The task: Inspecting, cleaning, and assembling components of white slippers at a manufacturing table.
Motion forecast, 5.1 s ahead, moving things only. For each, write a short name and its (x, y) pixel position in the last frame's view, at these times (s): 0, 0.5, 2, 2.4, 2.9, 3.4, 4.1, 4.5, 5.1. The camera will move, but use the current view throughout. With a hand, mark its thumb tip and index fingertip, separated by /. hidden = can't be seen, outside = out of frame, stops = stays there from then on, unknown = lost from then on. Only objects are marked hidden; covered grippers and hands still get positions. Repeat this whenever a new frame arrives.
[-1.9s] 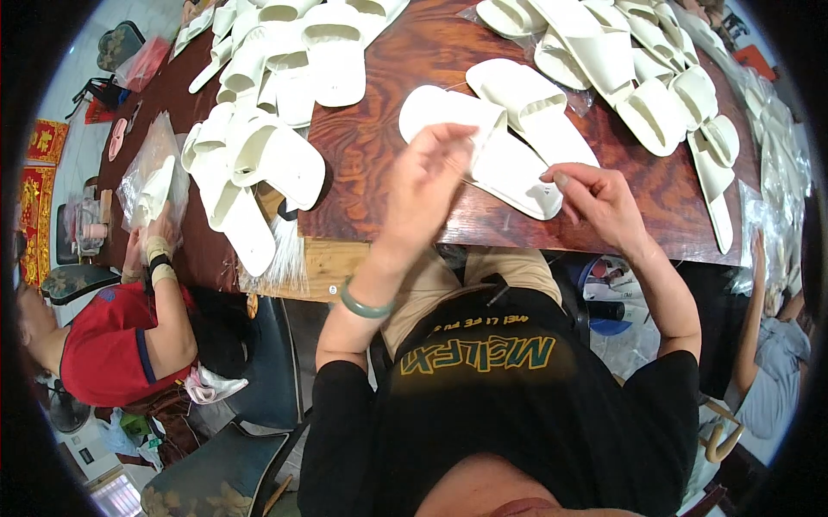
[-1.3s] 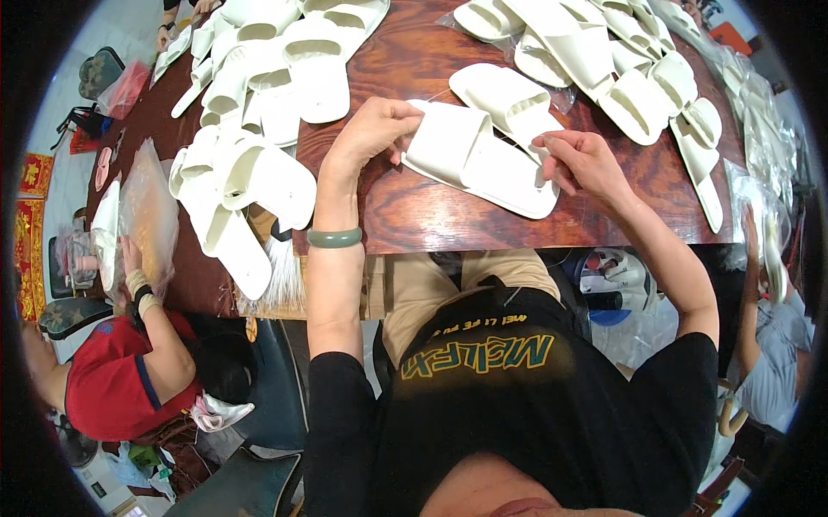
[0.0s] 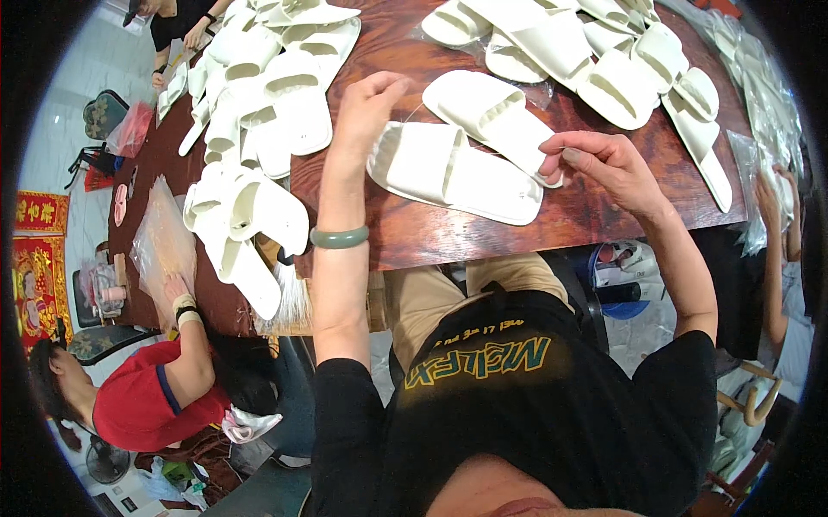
white slide slipper: (494, 121) (514, 129) (506, 130) (505, 128) (504, 127) (505, 129) (509, 130) (503, 127) (496, 138)
thin plastic loop fastener: (411, 111) hidden hidden hidden hidden hidden hidden hidden (422, 92)
left hand: (410, 81)/(416, 84) (458, 92)/(462, 100) (453, 86)/(461, 96) (468, 90)/(472, 101) (470, 88)/(473, 99) (474, 93)/(479, 104) (478, 100)/(483, 110) (461, 98)/(468, 105) (418, 68)/(428, 74)
right hand: (570, 154)/(545, 147) (583, 181)/(576, 176) (526, 139)/(505, 128) (520, 137)/(500, 124) (514, 137)/(503, 130) (512, 141)/(503, 134) (516, 145)/(504, 138) (520, 148)/(504, 137) (428, 100)/(423, 96)

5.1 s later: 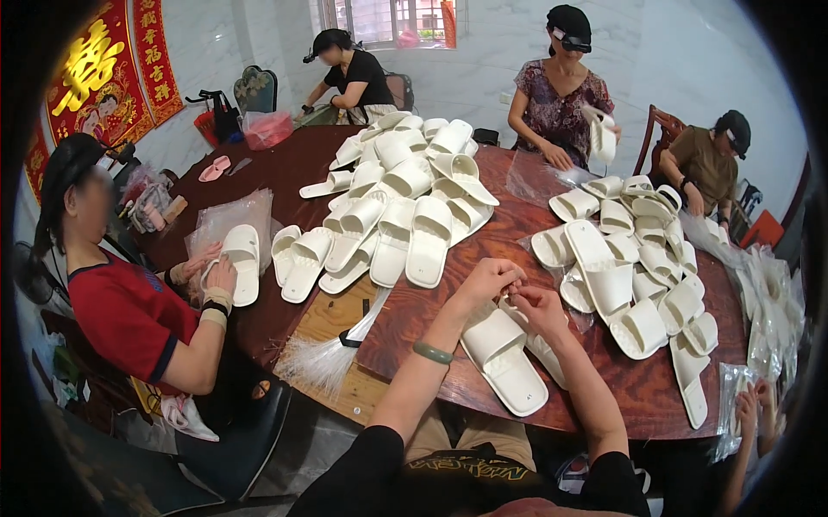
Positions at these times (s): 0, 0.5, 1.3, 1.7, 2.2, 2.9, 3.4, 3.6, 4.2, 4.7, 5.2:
white slide slipper: (541, 341) (533, 324) (540, 335) (545, 334) (546, 334) (540, 334) (541, 333) (540, 334) (548, 331) (548, 331) (534, 329)
left hand: (520, 271)/(523, 278) (500, 272)/(510, 274) (505, 282)/(512, 283) (508, 286)/(513, 292) (510, 291)/(515, 294) (513, 296)/(515, 301) (513, 298)/(514, 303) (512, 298)/(514, 303) (461, 249)/(464, 240) (521, 351)/(529, 327) (513, 332)/(509, 333)
right hand: (514, 296)/(510, 291) (529, 283)/(522, 279) (523, 294)/(519, 294) (520, 297)/(520, 299) (520, 296)/(520, 299) (522, 300)/(522, 301) (523, 299)/(521, 299) (518, 302)/(516, 302) (543, 282)/(543, 276) (571, 277)/(555, 282) (587, 273)/(570, 278)

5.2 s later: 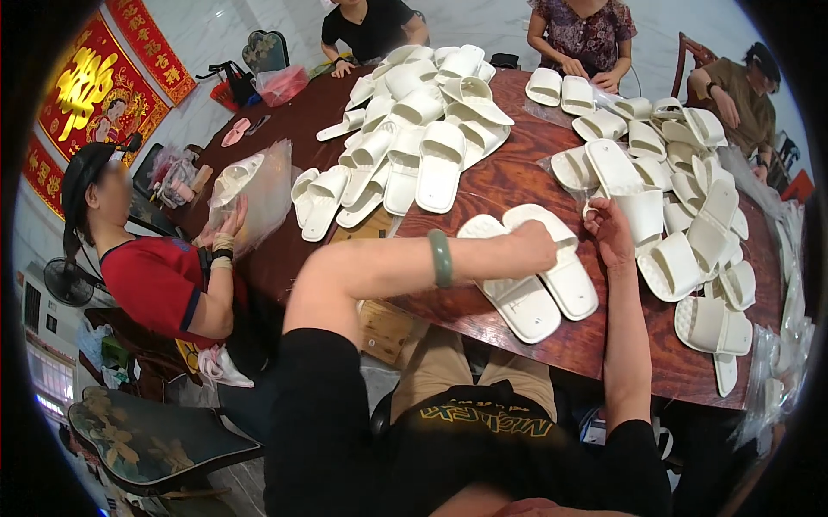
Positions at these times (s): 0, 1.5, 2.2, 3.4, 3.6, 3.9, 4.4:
white slide slipper: (627, 194) (627, 194) (627, 194) (627, 194) (627, 194) (627, 194) (598, 168)
left hand: (530, 261)/(526, 261) (574, 250)/(579, 239) (566, 252)/(570, 244) (573, 263)/(576, 257) (557, 256)/(562, 249) (581, 261)/(573, 258) (560, 262)/(564, 255)

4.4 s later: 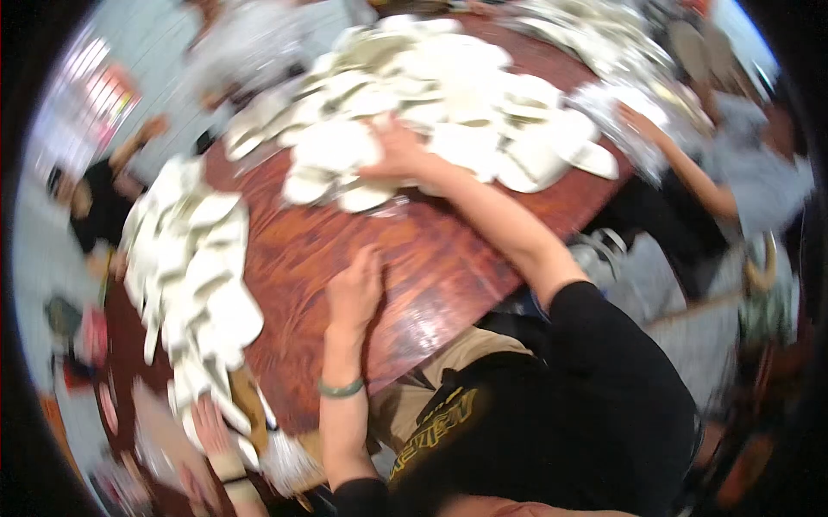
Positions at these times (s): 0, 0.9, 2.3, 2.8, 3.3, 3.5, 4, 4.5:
white slide slipper: (339, 147) (342, 186) (350, 264) (326, 274) (326, 274) (326, 274) (356, 271) (375, 238)
white slide slipper: (463, 147) (463, 147) (429, 256) (414, 281) (387, 287) (368, 322) (370, 354) (345, 328)
left hand: (377, 257)/(376, 247) (335, 240)/(331, 234) (341, 307)/(314, 252) (463, 325)/(445, 275) (415, 338)/(405, 303) (378, 383)/(379, 356) (309, 303)/(307, 292) (312, 305)/(287, 285)
right hand: (361, 175)/(368, 121) (351, 217)/(361, 188) (425, 238)/(409, 224) (452, 223)/(422, 171) (361, 251)/(332, 243) (354, 282)/(348, 276) (366, 332)/(349, 305) (357, 253)/(364, 244)

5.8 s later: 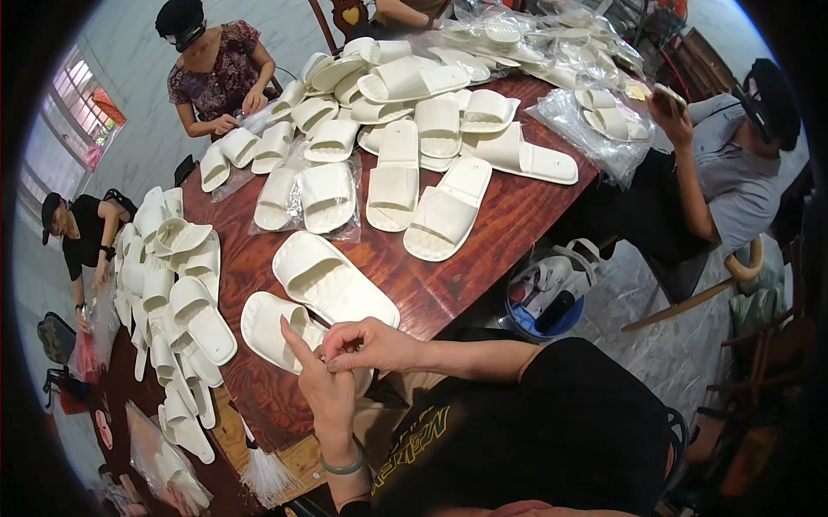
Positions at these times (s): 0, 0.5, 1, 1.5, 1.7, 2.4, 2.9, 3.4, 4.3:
thin plastic loop fastener: (323, 359) (337, 321) (335, 350) (343, 330) (338, 349) (330, 344) (265, 352) (269, 262) (279, 261)
left hand: (336, 353)/(282, 317) (303, 328)/(299, 294) (299, 348)/(299, 318) (359, 366)/(377, 358) (339, 377)/(354, 368) (312, 343)/(319, 324) (254, 350)/(254, 347) (272, 270)/(269, 275) (276, 258)/(284, 261)
right hand: (334, 367)/(328, 362) (352, 329)/(343, 315) (343, 355)/(336, 349) (333, 306)/(332, 303) (334, 330)/(334, 320) (339, 350)/(342, 344) (318, 331)/(329, 328) (312, 329)/(320, 325) (316, 290)/(324, 282)

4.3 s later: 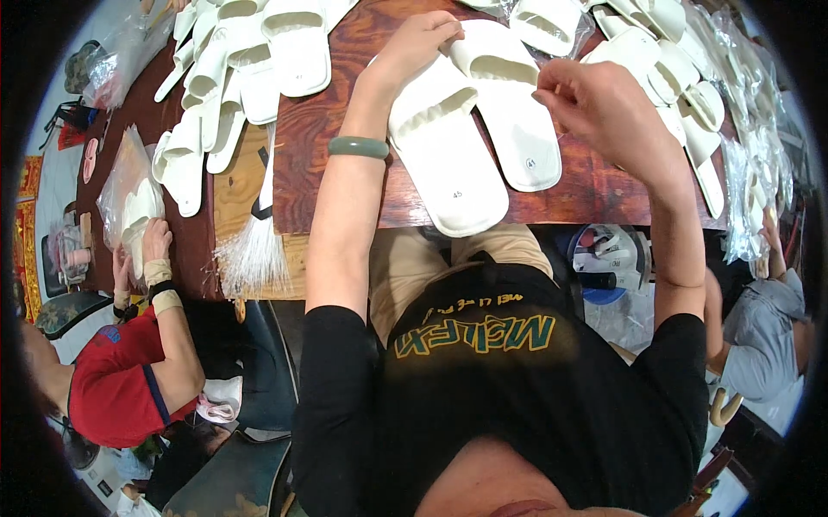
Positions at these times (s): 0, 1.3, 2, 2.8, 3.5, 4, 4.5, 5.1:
thin plastic loop fastener: (458, 34) (451, 32) (449, 33) (436, 16) (433, 11) (439, 21) stops
left hand: (459, 28)/(461, 38) (451, 28)/(457, 38) (444, 18)/(453, 28) (418, 3)/(431, 5) (410, 10)/(428, 13) (424, 15)/(432, 20) stops
right hand: (537, 92)/(546, 93) (538, 194)/(539, 184) (515, 115)/(517, 105) (505, 79)/(510, 65) (452, 22)/(442, 22) (450, 27)/(447, 26) stops

